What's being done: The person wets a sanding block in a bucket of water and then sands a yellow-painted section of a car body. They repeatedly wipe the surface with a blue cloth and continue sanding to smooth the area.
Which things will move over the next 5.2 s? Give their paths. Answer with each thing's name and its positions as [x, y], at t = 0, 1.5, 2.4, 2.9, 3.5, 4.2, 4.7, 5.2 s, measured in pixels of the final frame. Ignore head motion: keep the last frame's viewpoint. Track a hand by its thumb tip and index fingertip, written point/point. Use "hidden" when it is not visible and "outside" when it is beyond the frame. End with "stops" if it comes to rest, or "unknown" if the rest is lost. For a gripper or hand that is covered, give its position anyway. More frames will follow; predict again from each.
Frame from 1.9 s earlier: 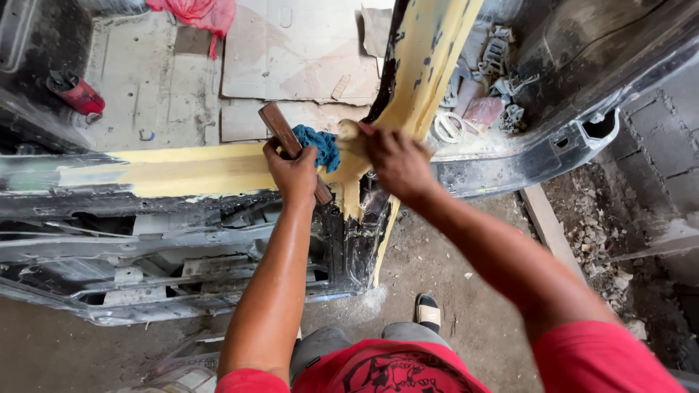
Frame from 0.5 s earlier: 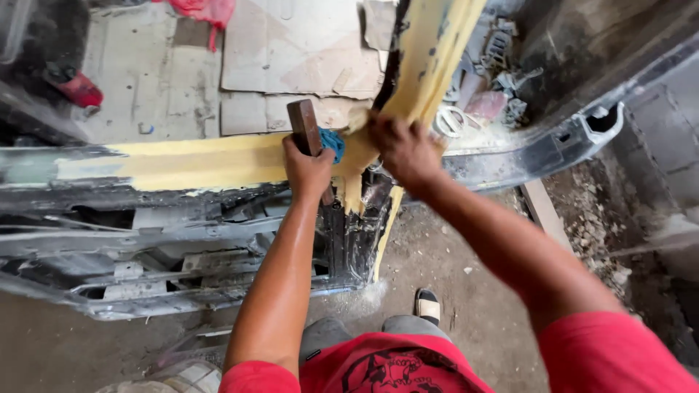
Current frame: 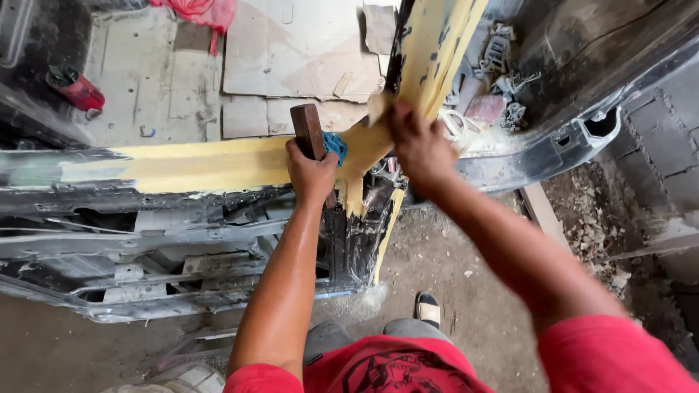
brown wooden sanding block: [311, 142] [307, 137] [319, 131] [322, 135] [321, 135] [321, 130] [321, 136] [322, 141]
tan sandpaper sheet: [383, 108] [361, 141] [395, 98] [388, 123] [399, 125] [412, 146] [413, 93] [369, 148]
right hand: [402, 150]/[380, 120] [376, 188]/[358, 156] [412, 153]/[396, 116] [400, 173]/[386, 148] [414, 161]/[394, 131] [421, 159]/[398, 146] [434, 150]/[411, 110] [399, 177]/[400, 164]

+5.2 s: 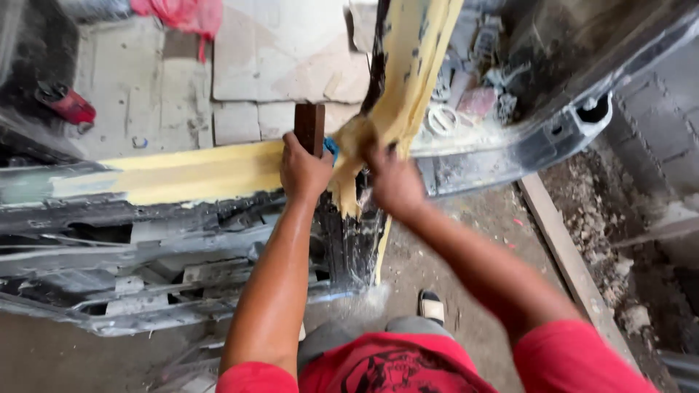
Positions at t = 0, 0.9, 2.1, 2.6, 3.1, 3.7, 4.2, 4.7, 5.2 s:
tan sandpaper sheet: [358, 138] [373, 110] [361, 121] [388, 57] [381, 102] [390, 61] [379, 119] [382, 79] [357, 127]
right hand: [389, 166]/[390, 152] [414, 157]/[384, 128] [391, 149]/[379, 123] [421, 102]/[392, 73] [419, 122]/[394, 99] [422, 104]/[390, 80] [422, 121]/[395, 104] [411, 123]/[383, 99] [386, 161]/[355, 129]

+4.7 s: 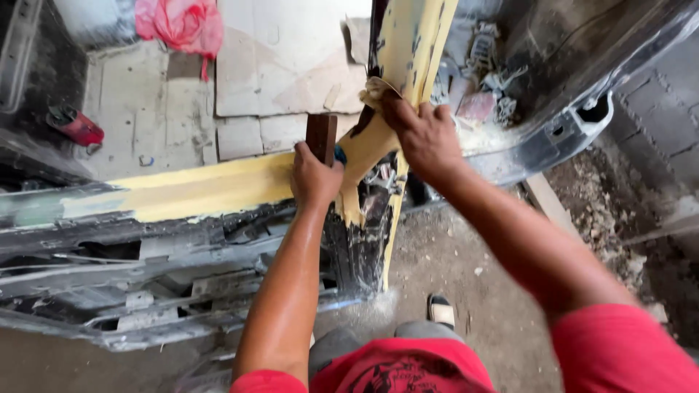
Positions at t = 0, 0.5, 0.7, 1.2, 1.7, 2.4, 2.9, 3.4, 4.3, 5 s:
brown wooden sanding block: [321, 143] [323, 148] [322, 144] [329, 138] [327, 137] [403, 48] [378, 147] [385, 154] [305, 137] [310, 132]
blue cloth: [340, 155] [342, 159] [340, 156] [347, 152] [348, 153] [326, 156] [309, 158] [317, 154] [330, 147] [333, 145]
tan sandpaper sheet: [379, 95] [357, 142] [376, 103] [358, 135] [377, 98] [497, 45] [474, 83] [461, 86] [360, 138] [374, 121]
left hand: [335, 161]/[306, 144] [337, 165]/[308, 149] [336, 159]/[307, 143] [348, 158]/[319, 144] [347, 156]/[319, 145] [414, 73]/[380, 40] [361, 168]/[359, 140] [371, 172]/[372, 135] [323, 147]/[301, 140] [327, 150]/[303, 140]
right hand: [410, 135]/[381, 113] [387, 173]/[355, 144] [405, 136]/[362, 112] [389, 168]/[378, 142] [415, 137]/[386, 114] [482, 128]/[484, 55] [461, 154]/[460, 99] [454, 154]/[447, 101] [390, 177]/[383, 157] [411, 146]/[375, 122]

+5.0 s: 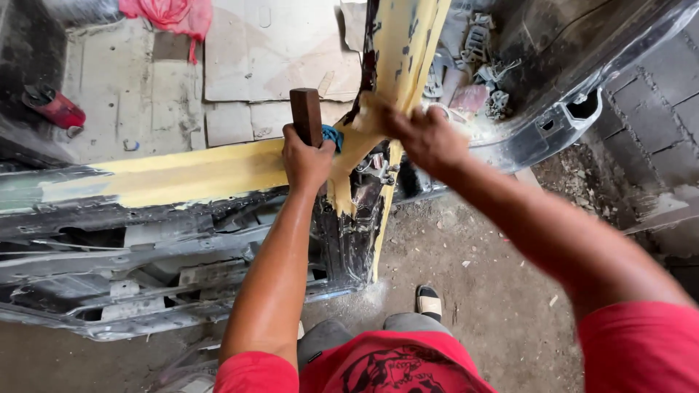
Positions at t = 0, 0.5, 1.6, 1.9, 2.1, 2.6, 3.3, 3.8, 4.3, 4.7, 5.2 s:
tan sandpaper sheet: [375, 114] [370, 116] [376, 100] [375, 99] [374, 95] [356, 132] [358, 126] [375, 90] [373, 99] [374, 92] [366, 119]
right hand: [412, 140]/[376, 115] [406, 127]/[376, 103] [405, 132]/[387, 110] [404, 131]/[380, 103] [398, 127]/[381, 108] [394, 153]/[361, 132] [395, 154]/[367, 143] [412, 114]/[365, 94] [402, 138]/[382, 113] [408, 129]/[380, 103] [388, 157]/[358, 131]

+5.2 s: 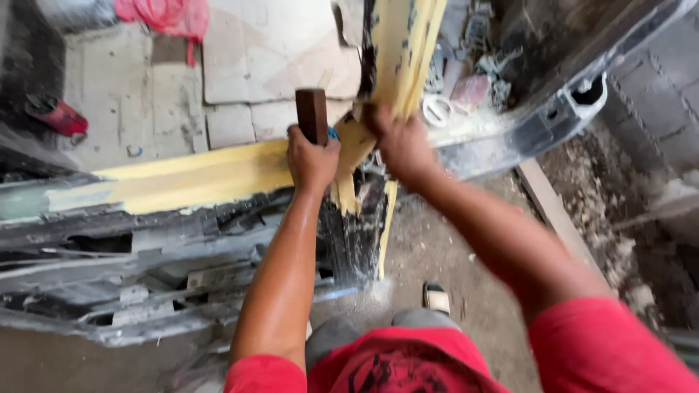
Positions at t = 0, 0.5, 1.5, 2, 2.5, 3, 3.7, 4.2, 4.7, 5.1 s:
tan sandpaper sheet: [367, 115] [353, 125] [362, 127] [387, 97] [385, 74] [369, 118] [363, 121] [393, 73] [376, 127] [373, 139]
right hand: [390, 152]/[359, 127] [393, 166]/[382, 154] [403, 145]/[367, 122] [400, 143]/[381, 113] [387, 103]/[382, 82] [392, 121]/[379, 108] [388, 124]/[368, 107] [396, 104]/[381, 79] [381, 157]/[368, 139] [372, 152]/[364, 132]

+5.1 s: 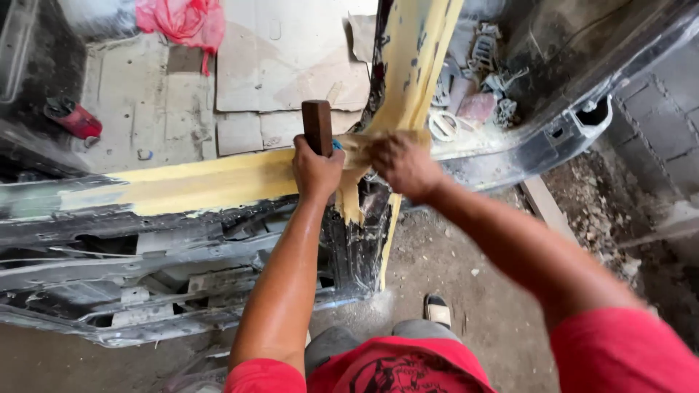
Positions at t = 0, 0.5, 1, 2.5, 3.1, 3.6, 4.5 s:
brown wooden sanding block: [318, 131] [311, 76] [400, 140] [281, 121] [266, 126] [268, 144] [269, 144]
blue cloth: [336, 144] [350, 96] [350, 131] [310, 141] [294, 138] [293, 151] [292, 153]
tan sandpaper sheet: [378, 146] [385, 143] [475, 64] [385, 121] [349, 154] [354, 159] [357, 152]
left hand: [333, 145]/[309, 138] [346, 95]/[321, 81] [383, 155]/[384, 130] [300, 143]/[276, 125] [288, 141]/[260, 125] [283, 164]/[260, 148] [284, 164]/[258, 147]
right hand: [377, 159]/[369, 140] [420, 154]/[412, 146] [485, 91]/[477, 91] [377, 146]/[360, 135] [343, 164]/[331, 154] [334, 181]/[321, 162] [343, 175]/[328, 164]

